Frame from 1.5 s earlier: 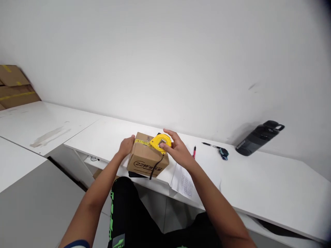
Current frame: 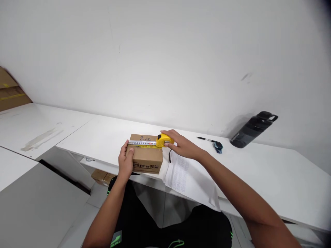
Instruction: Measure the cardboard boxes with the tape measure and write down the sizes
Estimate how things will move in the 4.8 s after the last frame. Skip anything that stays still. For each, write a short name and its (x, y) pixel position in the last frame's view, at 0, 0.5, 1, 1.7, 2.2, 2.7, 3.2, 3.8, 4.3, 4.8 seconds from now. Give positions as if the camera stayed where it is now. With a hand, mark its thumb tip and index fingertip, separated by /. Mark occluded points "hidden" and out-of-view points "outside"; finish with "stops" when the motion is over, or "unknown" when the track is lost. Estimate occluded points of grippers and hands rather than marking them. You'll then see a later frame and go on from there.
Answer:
small cardboard box with yellow tape: (146, 154) (150, 157) (149, 155) (144, 151) (147, 132) stops
yellow tape measure: (164, 141) (131, 141) (145, 139) (183, 142) (207, 161) (178, 164) (189, 158) stops
red pen: (189, 147) (189, 147) (189, 147) (189, 147) (189, 147) (189, 147) (212, 136) (203, 141) stops
left hand: (131, 148)/(128, 141) (131, 149)/(126, 141) (132, 149)/(129, 142) (129, 147)/(126, 141) (148, 135)/(131, 128) (186, 162)/(184, 159) (195, 157)/(193, 156) stops
right hand: (166, 144)/(158, 133) (132, 146)/(126, 134) (145, 143)/(142, 130) (182, 147)/(183, 135) (211, 163)/(206, 157) (196, 147)/(189, 143) (205, 135)/(201, 134) (192, 137)/(191, 142) stops

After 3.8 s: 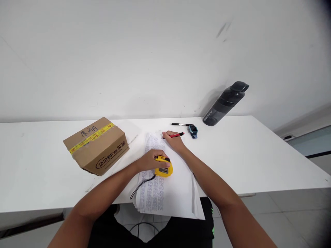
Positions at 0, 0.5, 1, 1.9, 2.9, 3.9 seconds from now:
small cardboard box with yellow tape: (97, 146) (97, 146) (97, 146) (97, 146) (97, 146) (91, 192)
yellow tape measure: (163, 167) (164, 167) (163, 166) (164, 167) (153, 181) (120, 202)
red pen: (175, 135) (176, 135) (176, 135) (177, 135) (162, 153) (155, 200)
left hand: (170, 165)/(168, 162) (171, 165)/(168, 162) (170, 165)/(168, 162) (170, 165)/(167, 162) (157, 179)/(154, 167) (57, 231)/(60, 194)
right hand: (163, 133)/(163, 139) (164, 133)/(163, 139) (165, 133)/(164, 139) (166, 132)/(166, 139) (164, 161)/(159, 147) (108, 227)/(124, 188)

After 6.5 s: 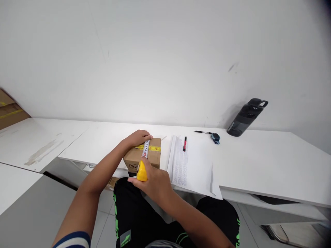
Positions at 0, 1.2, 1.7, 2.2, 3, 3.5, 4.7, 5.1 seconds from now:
small cardboard box with yellow tape: (142, 154) (140, 155) (143, 153) (143, 154) (143, 157) (140, 155) (133, 144) (133, 144)
yellow tape measure: (142, 172) (151, 162) (156, 140) (125, 146) (162, 149) (159, 144) (193, 173) (190, 151)
red pen: (185, 144) (185, 144) (185, 144) (185, 144) (185, 144) (185, 144) (185, 144) (202, 132)
left hand: (152, 137)/(151, 140) (150, 133)/(143, 141) (137, 131)/(137, 141) unknown
right hand: (129, 179)/(140, 158) (147, 165)/(153, 150) (157, 145)/(158, 131) (126, 151)/(121, 138) (161, 155)/(154, 142) (157, 151)/(153, 130) (193, 141)/(187, 133) (197, 133)/(194, 134)

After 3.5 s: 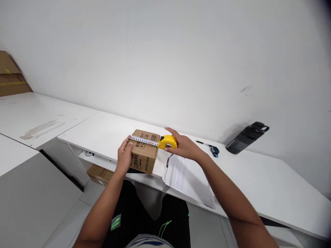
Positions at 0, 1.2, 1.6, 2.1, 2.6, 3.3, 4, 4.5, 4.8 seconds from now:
small cardboard box with yellow tape: (144, 151) (139, 140) stops
yellow tape measure: (168, 143) (196, 177) (192, 157) (194, 159) stops
red pen: (187, 148) (187, 148) (205, 142) (205, 145) (204, 145) (204, 145) (205, 145) (206, 146) (208, 145)
left hand: (133, 142)/(131, 136) (202, 185)/(199, 176) (198, 160)/(194, 160) (198, 163)/(192, 162) stops
right hand: (166, 149)/(165, 129) (197, 148)/(192, 139) (201, 141)/(197, 142) (195, 139)/(195, 145) (196, 139)/(195, 145) (196, 139)/(196, 145) (197, 139)/(196, 145) stops

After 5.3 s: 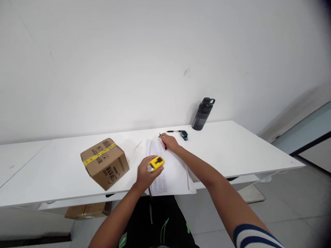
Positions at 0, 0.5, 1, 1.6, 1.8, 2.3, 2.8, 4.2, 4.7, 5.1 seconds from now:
small cardboard box with yellow tape: (105, 163) (105, 163) (111, 175) (109, 176) (109, 176) (109, 176) (114, 171) (121, 172) (122, 170) (117, 166)
yellow tape measure: (156, 163) (131, 171) (132, 162) (121, 153) (133, 152) (132, 154) (108, 188) (88, 164) (95, 164) (138, 149)
red pen: (163, 143) (155, 157) stops
left hand: (163, 166)/(158, 158) (107, 201)/(124, 160) (108, 190)/(102, 164) (73, 168)/(69, 183) (88, 167)/(83, 178) (82, 161)/(79, 171) (111, 146)/(108, 151) (98, 175)/(99, 168) (98, 176)/(96, 166) (98, 173)/(97, 164)
right hand: (165, 141)/(159, 137) (130, 184)/(132, 164) (129, 170)/(132, 149) (121, 162)/(116, 142) (133, 156)/(126, 142) (131, 164)/(129, 144) (96, 196)/(105, 177) (91, 170)/(82, 160) (98, 169)/(92, 163) (143, 153)/(135, 148)

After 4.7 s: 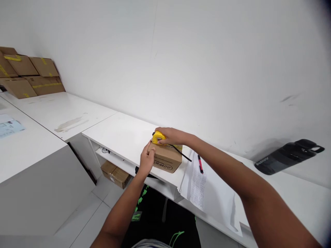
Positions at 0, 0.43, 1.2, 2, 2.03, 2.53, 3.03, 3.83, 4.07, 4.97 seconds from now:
small cardboard box with yellow tape: (167, 156) (164, 150) (165, 150) (164, 151) (164, 151) (165, 150) (162, 144) stops
yellow tape measure: (158, 138) (196, 146) (192, 145) (176, 141) (173, 141) (158, 140) (188, 181) (229, 192) (231, 194) (233, 192)
red pen: (200, 164) (200, 164) (200, 164) (200, 164) (200, 164) (200, 164) (200, 164) (212, 159) (235, 163) (231, 159)
left hand: (153, 148)/(152, 141) (153, 146)/(153, 140) (153, 146)/(152, 140) (153, 146)/(151, 139) (153, 146)/(151, 138) (155, 146)/(147, 137) (191, 184)/(188, 178) (237, 198)/(228, 194) (237, 199)/(227, 193) (241, 197)/(231, 193)
right hand: (160, 143)/(155, 137) (200, 153)/(192, 144) (191, 151)/(189, 133) (174, 147)/(175, 135) (172, 146)/(172, 134) (157, 146)/(157, 134) (210, 175)/(191, 170) (212, 152)/(208, 149) (225, 150)/(220, 155) (220, 153)/(218, 158)

